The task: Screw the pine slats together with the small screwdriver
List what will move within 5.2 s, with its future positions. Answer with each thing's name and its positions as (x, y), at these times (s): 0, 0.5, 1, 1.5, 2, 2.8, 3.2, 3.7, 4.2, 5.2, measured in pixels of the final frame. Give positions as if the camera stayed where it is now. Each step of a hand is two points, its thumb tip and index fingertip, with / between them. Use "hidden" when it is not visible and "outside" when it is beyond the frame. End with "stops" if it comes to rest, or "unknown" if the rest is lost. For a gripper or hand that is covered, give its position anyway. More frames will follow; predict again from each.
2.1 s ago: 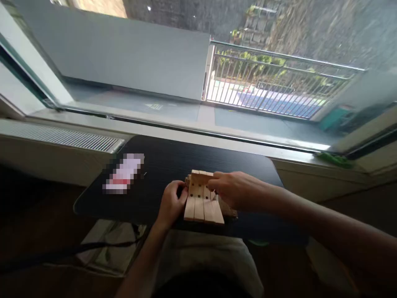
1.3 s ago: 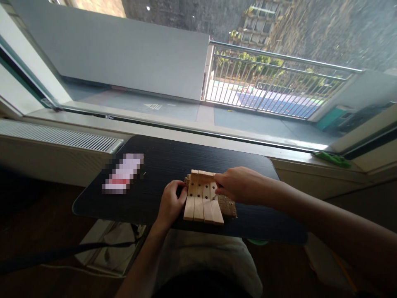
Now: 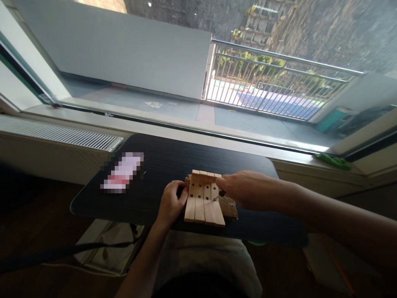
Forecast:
right hand: (235, 193)/(221, 195) (225, 194)/(221, 193) (218, 192)/(218, 193) (213, 187)/(215, 191) (225, 191)/(217, 194) (226, 194)/(216, 198) (229, 194)/(220, 202) (225, 195)/(220, 198) (221, 194)/(218, 191) (226, 197)/(217, 188)

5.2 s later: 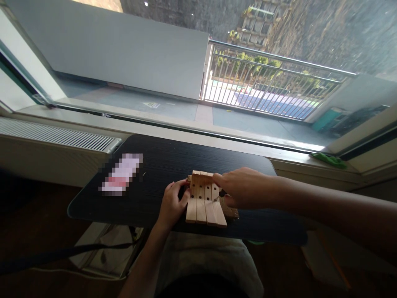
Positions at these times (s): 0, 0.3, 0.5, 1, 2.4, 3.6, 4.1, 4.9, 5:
right hand: (227, 198)/(219, 188) (229, 192)/(227, 200) (226, 194)/(223, 195) (227, 201)/(219, 200) (223, 197)/(216, 197) (225, 194)/(220, 197) (216, 190)/(216, 191) (227, 195)/(219, 187) (230, 195)/(221, 193)

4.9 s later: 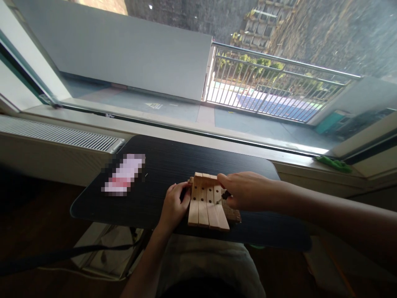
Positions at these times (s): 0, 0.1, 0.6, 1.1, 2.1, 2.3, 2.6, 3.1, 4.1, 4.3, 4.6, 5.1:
left hand: (187, 191)/(190, 186) (188, 191)/(191, 186) (188, 191)/(191, 186) (188, 191)/(190, 186) (189, 190)/(191, 185) (189, 191)/(192, 184) (189, 191)/(193, 183) (222, 235)/(215, 206) (191, 201)/(197, 195) (189, 194)/(190, 187) stops
right hand: (230, 199)/(221, 190) (233, 199)/(224, 196) (234, 198)/(224, 199) (233, 195)/(228, 201) (228, 200)/(217, 196) (228, 199)/(215, 194) (228, 198)/(209, 190) (227, 201)/(213, 192) (222, 197)/(215, 192) (225, 195)/(216, 192) (223, 192)/(216, 192) (222, 194)/(219, 195)

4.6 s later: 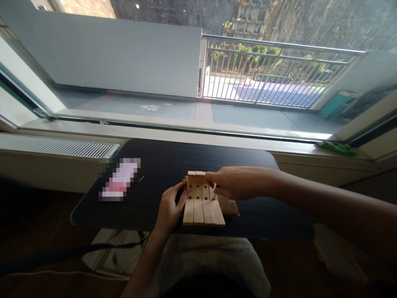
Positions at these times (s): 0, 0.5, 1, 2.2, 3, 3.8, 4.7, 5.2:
right hand: (215, 189)/(210, 189) (215, 191)/(212, 192) (211, 189)/(215, 188) (226, 188)/(225, 191) (227, 195)/(219, 195) (217, 192)/(212, 192) (213, 191)/(218, 201) (222, 188)/(224, 195)

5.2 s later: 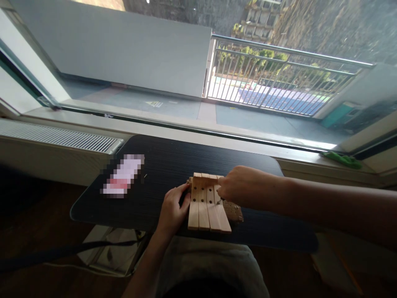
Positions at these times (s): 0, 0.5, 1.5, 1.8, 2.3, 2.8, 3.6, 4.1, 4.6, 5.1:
small screwdriver: (221, 199) (219, 202) (219, 200) (219, 199) (223, 197) (222, 197) (221, 193) stops
right hand: (229, 193)/(231, 199) (223, 194)/(224, 207) (221, 200)/(222, 197) (220, 198)/(224, 197) (230, 195)/(226, 197) (227, 196)/(230, 200) (223, 197)/(227, 195) (222, 195)/(228, 200) (220, 194)/(226, 193) (219, 192)/(226, 199)

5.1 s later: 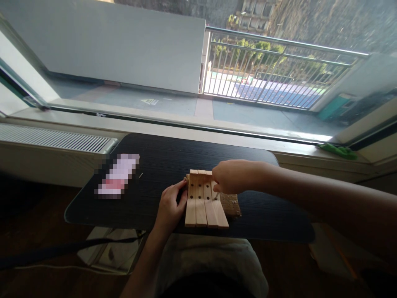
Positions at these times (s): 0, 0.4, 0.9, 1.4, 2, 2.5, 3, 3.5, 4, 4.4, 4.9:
right hand: (216, 188)/(223, 195) (231, 195)/(225, 196) (230, 200)/(225, 199) (225, 195)/(223, 196) (220, 195)/(221, 199) (218, 195)/(223, 200) (217, 193)/(226, 193) (224, 196)/(223, 191) (234, 190)/(230, 198) (228, 198)/(215, 198) (220, 194)/(218, 196)

